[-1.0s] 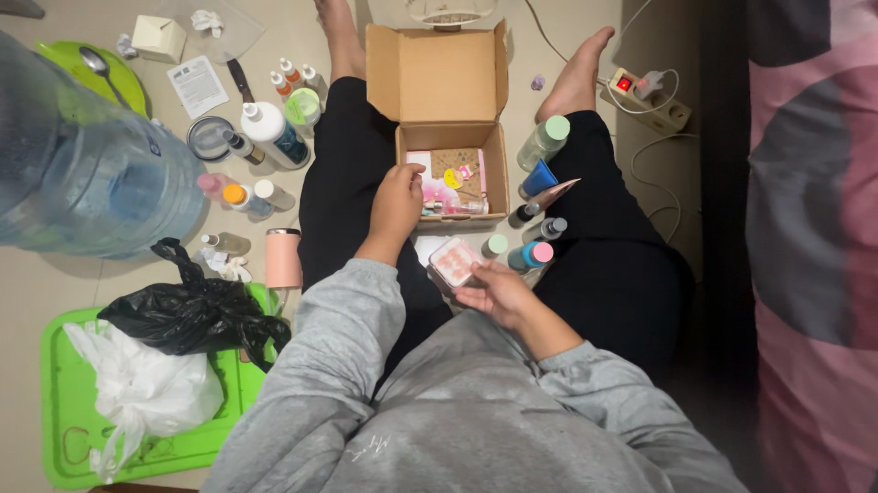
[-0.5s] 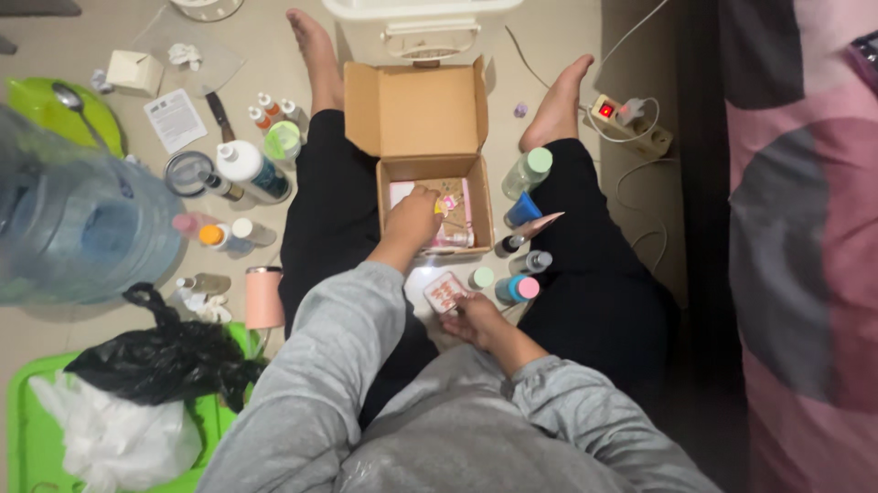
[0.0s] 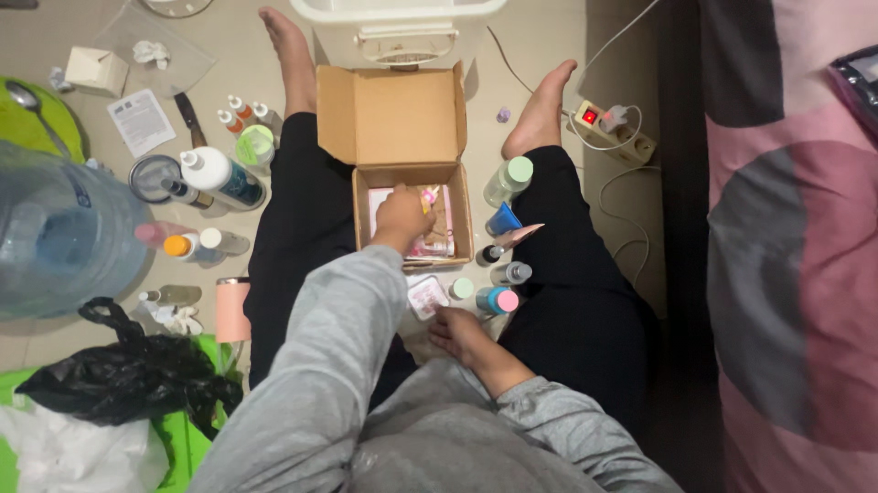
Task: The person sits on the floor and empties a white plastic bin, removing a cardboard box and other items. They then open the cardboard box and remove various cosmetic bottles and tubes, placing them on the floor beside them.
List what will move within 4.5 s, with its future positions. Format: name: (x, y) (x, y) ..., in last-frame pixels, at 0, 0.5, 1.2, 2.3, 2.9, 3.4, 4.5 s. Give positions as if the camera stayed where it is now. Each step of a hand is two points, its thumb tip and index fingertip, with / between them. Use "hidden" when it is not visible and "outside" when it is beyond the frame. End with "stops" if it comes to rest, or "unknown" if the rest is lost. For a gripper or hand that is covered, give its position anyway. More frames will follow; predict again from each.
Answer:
small yellow and pink trinket: (427, 200) (409, 298) hidden hidden hidden hidden hidden
pink orchid flower clip: (403, 238) (403, 238) (392, 229) (451, 228) (404, 204) (392, 205) (386, 209)
clear pink dropper bottle: (435, 248) (435, 248) (435, 248) (435, 248) (435, 248) (435, 248) (450, 226)
left hand: (429, 219)/(413, 205) (424, 302)/(413, 275) (430, 302)/(431, 293) (433, 294)/(430, 282) (430, 293)/(430, 286) (435, 295)/(431, 289) (428, 288)/(421, 274)
right hand: (438, 307)/(432, 312) (443, 318)/(435, 326) (406, 240)/(420, 243) (434, 227)/(443, 242) (422, 200)/(425, 204) (409, 200)/(420, 193) (466, 208)/(434, 228)

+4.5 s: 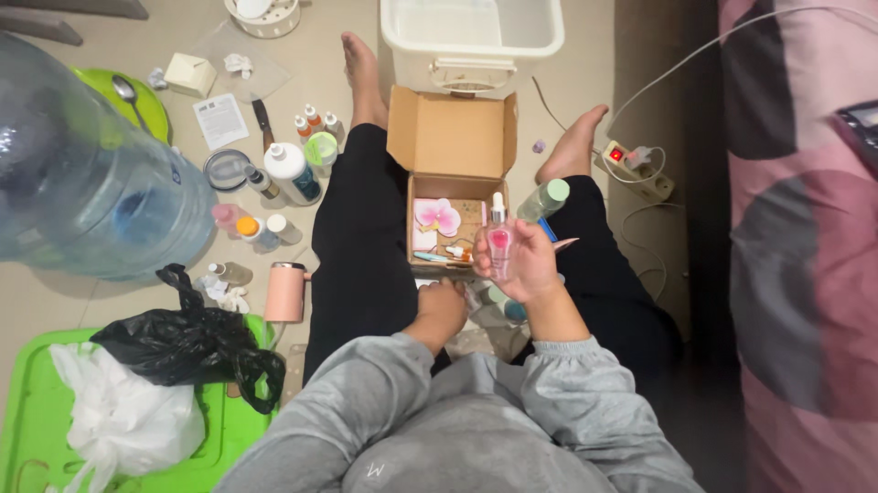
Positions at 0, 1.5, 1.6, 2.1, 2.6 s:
clear pink dropper bottle: (498, 240) (551, 243) (552, 242) (555, 240) (527, 279)
left hand: (462, 302)/(456, 289) (464, 308)/(453, 294) (464, 308)/(453, 294) (463, 310)/(451, 290) (457, 326)/(446, 289)
right hand: (520, 221)/(490, 236) (591, 259)/(567, 225) (593, 259)/(567, 224) (593, 245)/(574, 223) (534, 282)/(540, 266)

